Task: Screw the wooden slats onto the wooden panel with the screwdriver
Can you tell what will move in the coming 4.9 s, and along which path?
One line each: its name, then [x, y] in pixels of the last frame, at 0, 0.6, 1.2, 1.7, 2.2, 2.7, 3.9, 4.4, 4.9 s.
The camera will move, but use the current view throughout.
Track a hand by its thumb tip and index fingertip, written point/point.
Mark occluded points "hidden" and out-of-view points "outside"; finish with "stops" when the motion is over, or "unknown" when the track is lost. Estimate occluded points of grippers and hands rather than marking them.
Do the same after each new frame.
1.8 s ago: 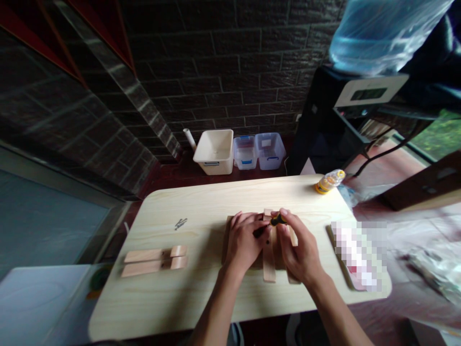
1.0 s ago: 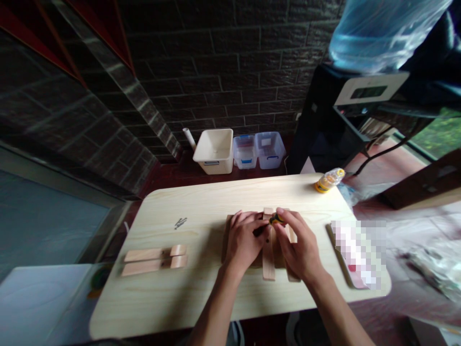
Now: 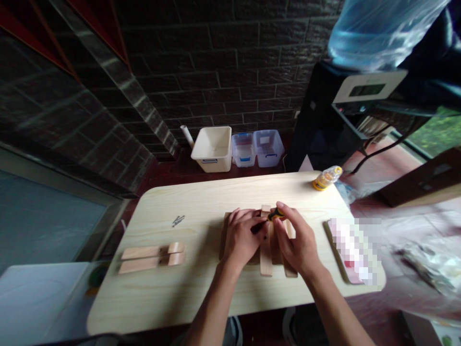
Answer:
right hand: [279, 224]/[276, 205] [277, 224]/[273, 206] [281, 225]/[288, 205] [278, 225]/[281, 205] [282, 224]/[280, 208] [278, 222]/[278, 208] [276, 224]/[270, 210] stops

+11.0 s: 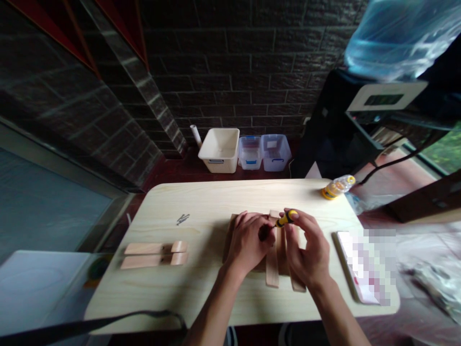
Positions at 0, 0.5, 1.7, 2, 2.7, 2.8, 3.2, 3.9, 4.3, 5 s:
yellow and black screwdriver: [285, 219] [283, 218] [291, 220] [298, 217] [291, 220] [290, 220] [283, 222] [281, 220] [285, 219] [290, 219]
right hand: [289, 229]/[290, 215] [287, 230]/[285, 216] [291, 230]/[298, 214] [301, 224]/[313, 206] [291, 229]/[298, 210] [290, 229]/[297, 210] [285, 234]/[285, 214] [284, 231]/[280, 212] [287, 230]/[290, 209] [291, 230]/[299, 209]

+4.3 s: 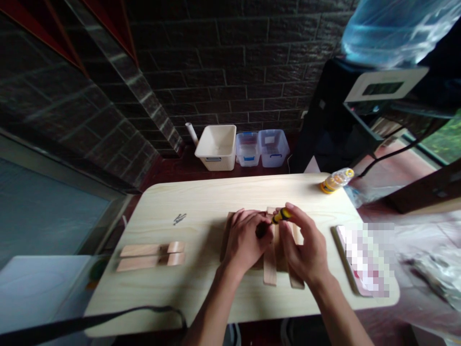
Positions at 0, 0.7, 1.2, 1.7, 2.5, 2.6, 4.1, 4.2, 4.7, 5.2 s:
yellow and black screwdriver: [281, 216] [286, 216] [296, 211] [307, 204] [299, 207] [298, 206] [294, 207] [291, 209] [295, 207] [295, 207]
left hand: [269, 229]/[271, 227] [268, 229]/[270, 227] [268, 229]/[271, 227] [273, 226]/[273, 223] [265, 219]/[269, 213] [266, 219]/[271, 213] [270, 220]/[269, 214] [270, 219]/[267, 213] [265, 217]/[263, 212] [264, 216]/[265, 213]
right hand: [284, 227]/[286, 206] [287, 227]/[295, 206] [299, 218]/[313, 198] [315, 204]/[314, 197] [308, 206]/[315, 195] [307, 206]/[314, 195] [300, 208]/[310, 199] [299, 209]/[308, 201] [303, 207]/[313, 200] [303, 207]/[314, 200]

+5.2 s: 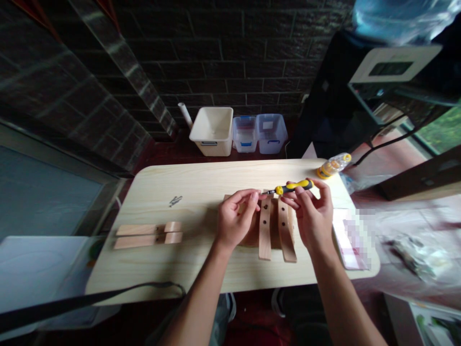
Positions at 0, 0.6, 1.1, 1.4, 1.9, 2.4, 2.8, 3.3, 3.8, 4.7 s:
yellow and black screwdriver: [291, 188] [292, 187] [299, 187] [297, 189] [285, 193] [285, 193] [275, 196] stops
left hand: [260, 196]/[261, 194] [259, 197]/[260, 196] [249, 190]/[249, 190] [254, 201]/[255, 203] [266, 209]/[267, 205] stops
right hand: [299, 188]/[310, 182] [300, 188]/[310, 182] [306, 187]/[317, 179] [299, 194]/[311, 175] [287, 201]/[296, 181] [286, 203]/[293, 181] [279, 206]/[275, 186] [275, 206]/[278, 186] [276, 205]/[286, 181] [276, 207]/[283, 185]

